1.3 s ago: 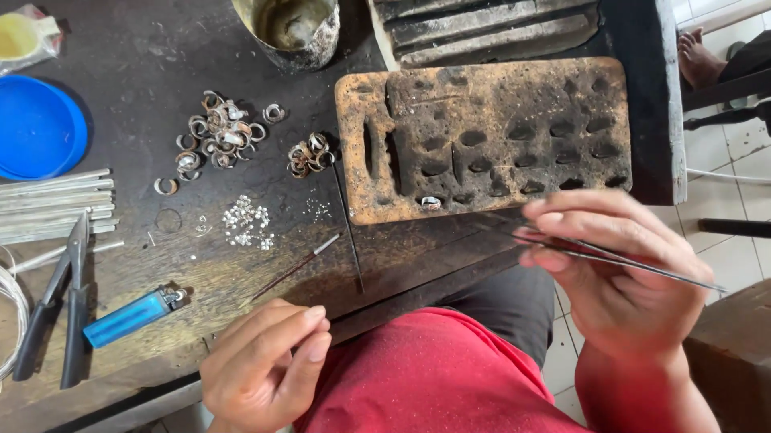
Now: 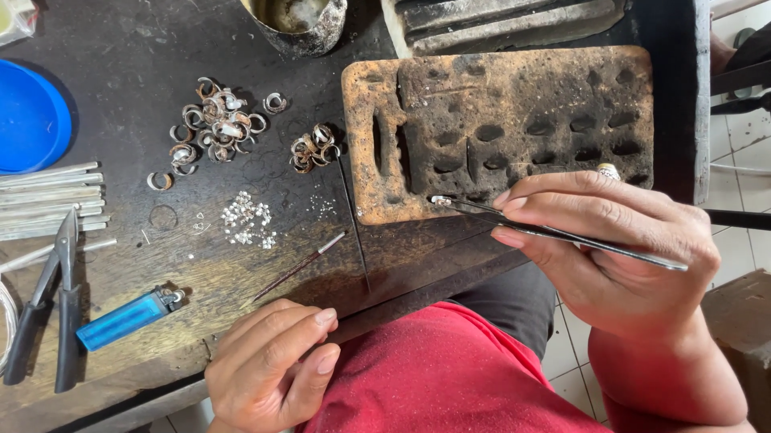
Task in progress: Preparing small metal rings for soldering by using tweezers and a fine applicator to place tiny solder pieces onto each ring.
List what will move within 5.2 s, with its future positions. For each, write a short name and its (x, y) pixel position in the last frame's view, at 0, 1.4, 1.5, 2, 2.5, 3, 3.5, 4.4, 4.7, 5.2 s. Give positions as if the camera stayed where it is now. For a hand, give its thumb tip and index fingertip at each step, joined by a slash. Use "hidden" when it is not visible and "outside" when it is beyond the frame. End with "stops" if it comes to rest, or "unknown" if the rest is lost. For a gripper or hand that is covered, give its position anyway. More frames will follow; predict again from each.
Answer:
metal tweezers: (566, 236) (562, 233) (563, 232) (564, 231) (571, 230) (556, 248) (551, 245) stops
left hand: (330, 352)/(326, 317) (321, 357)/(322, 321) (321, 355)/(322, 321) (317, 356)/(319, 320) (312, 356)/(318, 317) (311, 356)/(317, 317) (369, 323)/(356, 293) (436, 205)/(412, 228) (438, 202)/(408, 235) (432, 216)/(417, 230)
right hand: (487, 225)/(512, 214) (493, 223)/(513, 215) (493, 218)/(512, 213) (489, 224)/(511, 209) (496, 219)/(519, 209) (491, 222)/(502, 224) stops

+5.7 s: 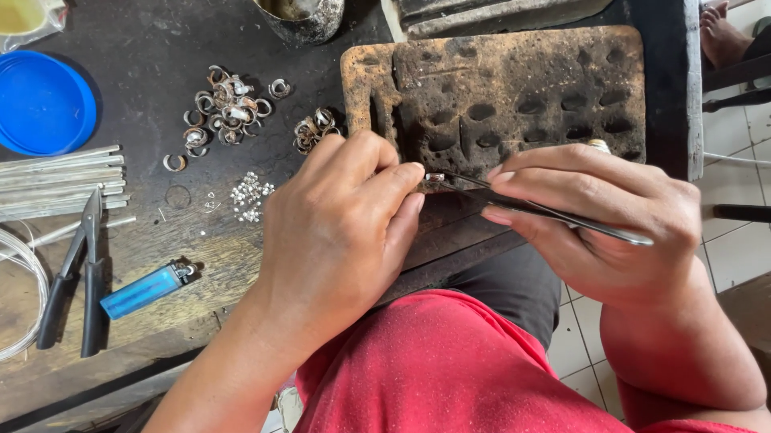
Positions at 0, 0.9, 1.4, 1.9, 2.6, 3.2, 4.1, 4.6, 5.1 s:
metal tweezers: (545, 210) (517, 237) (511, 238) (509, 237) (508, 239) (510, 239) (516, 234) stops
left hand: (414, 190)/(411, 184) (377, 275)/(374, 261) stops
right hand: (481, 202)/(496, 186) (507, 244)/(519, 218) (502, 243)/(512, 218) (501, 243)/(511, 218) (498, 241)/(508, 220) (503, 240)/(513, 218) stops

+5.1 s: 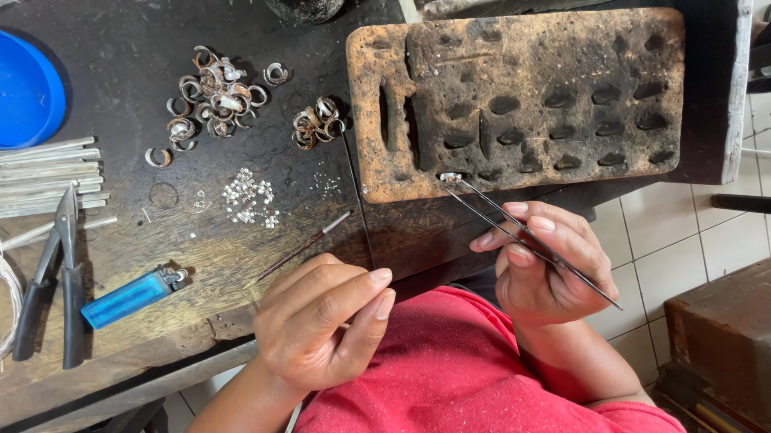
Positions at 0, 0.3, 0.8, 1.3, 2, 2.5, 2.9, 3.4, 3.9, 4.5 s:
metal tweezers: (537, 245) (537, 245) (554, 249) (521, 298) (450, 287) (440, 292) (446, 290) (442, 286) (430, 281) (431, 286)
small open metal ring: (181, 129) (181, 129) (181, 129) (181, 129) (181, 129) (216, 127) (210, 127) (203, 127) (170, 128) (181, 213)
left hand: (386, 291)/(383, 276) (386, 291)/(383, 276) (355, 310)/(356, 297) (135, 282)/(153, 285) (105, 177)/(111, 156) (203, 152)/(187, 145) (216, 136)/(185, 167) (167, 136)/(167, 147) (127, 141)/(127, 136) (143, 235)/(135, 241)
right hand: (529, 247)/(539, 224) (529, 250)/(540, 222) (552, 264)/(565, 230) (508, 309)/(526, 268) (426, 298)/(429, 255) (417, 302)/(418, 261) (420, 300)/(422, 264) (416, 298)/(415, 263) (394, 297)/(415, 294) (403, 291)/(400, 259)

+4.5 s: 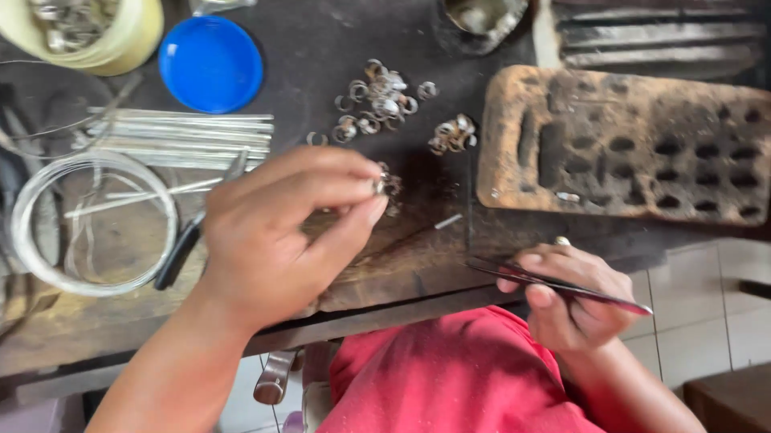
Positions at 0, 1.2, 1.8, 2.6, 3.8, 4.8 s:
metal tweezers: (560, 286) (488, 283) (493, 296) (546, 251) (577, 252) (577, 252)
fine brown-handled brush: (412, 239) (412, 239) (412, 239) (412, 239) (589, 194) hidden
small open metal ring: (382, 185) (436, 261) (445, 268) (421, 216) (422, 231) (449, 264)
left hand: (379, 192)/(371, 196) (441, 274)/(441, 256) (443, 274)/(445, 266) (417, 222)/(419, 219) (421, 238)/(426, 239) (443, 265)/(447, 266)
right hand: (540, 285)/(526, 261) (450, 268)/(453, 259) (457, 273)/(461, 267) (568, 252)/(535, 238) (620, 234)/(590, 254) outside/(709, 15)

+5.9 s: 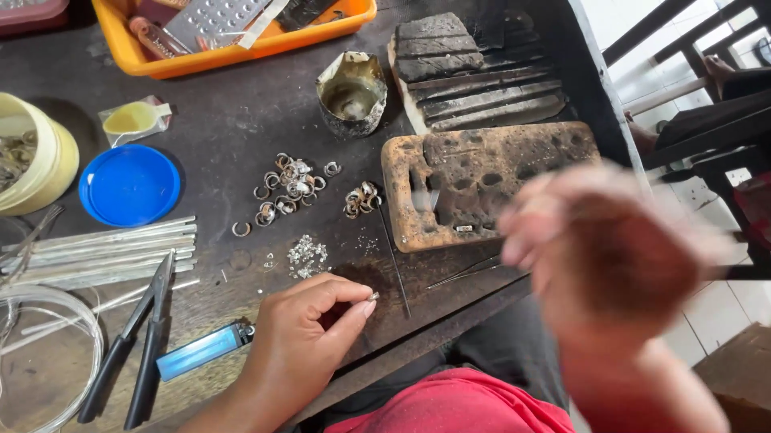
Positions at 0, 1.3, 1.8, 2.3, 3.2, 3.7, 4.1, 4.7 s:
fine brown-handled brush: hidden (443, 286) (435, 288) (437, 288) (480, 274) (377, 65) (388, 49) (505, 305)
left hand: (369, 304)/(375, 300) (362, 288)/(367, 282) (362, 288)/(367, 285) (363, 287)/(366, 286) (364, 291)/(366, 291) (358, 298)/(363, 295) (357, 297)/(364, 294) (357, 291)/(362, 290)
right hand: (543, 206)/(548, 187) (464, 292)/(462, 279) (453, 290)/(451, 280) (453, 288)/(451, 281) (525, 286)/(505, 264) (386, 54)/(378, 54) (420, 54)/(411, 58) (541, 309)/(538, 311)

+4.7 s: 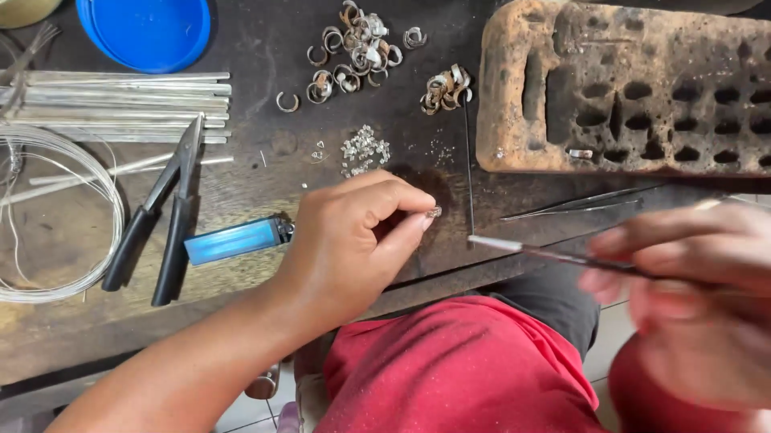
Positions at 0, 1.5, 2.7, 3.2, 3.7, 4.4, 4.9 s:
metal tweezers: (581, 204) (581, 204) (581, 204) (581, 204) (581, 204) (503, 242) (476, 208)
fine brown-handled brush: (602, 265) (681, 319) (615, 298) (606, 247) (601, 216) (565, 223) (527, 196)
small open metal ring: (434, 212) (443, 223) (444, 255) (446, 267) (442, 251) (423, 209) (420, 208)
left hand: (426, 214)/(433, 214) (438, 225)/(443, 222) (437, 256)/(445, 255) (444, 269)/(446, 268) (438, 250)/(444, 250) (415, 214)/(422, 214) (414, 213)/(421, 208)
right hand: (654, 280)/(652, 282) (695, 326)/(693, 316) (621, 339)/(623, 311) (577, 255)/(568, 243) (574, 216)/(563, 209) (496, 238)/(505, 233) (474, 213)/(482, 201)

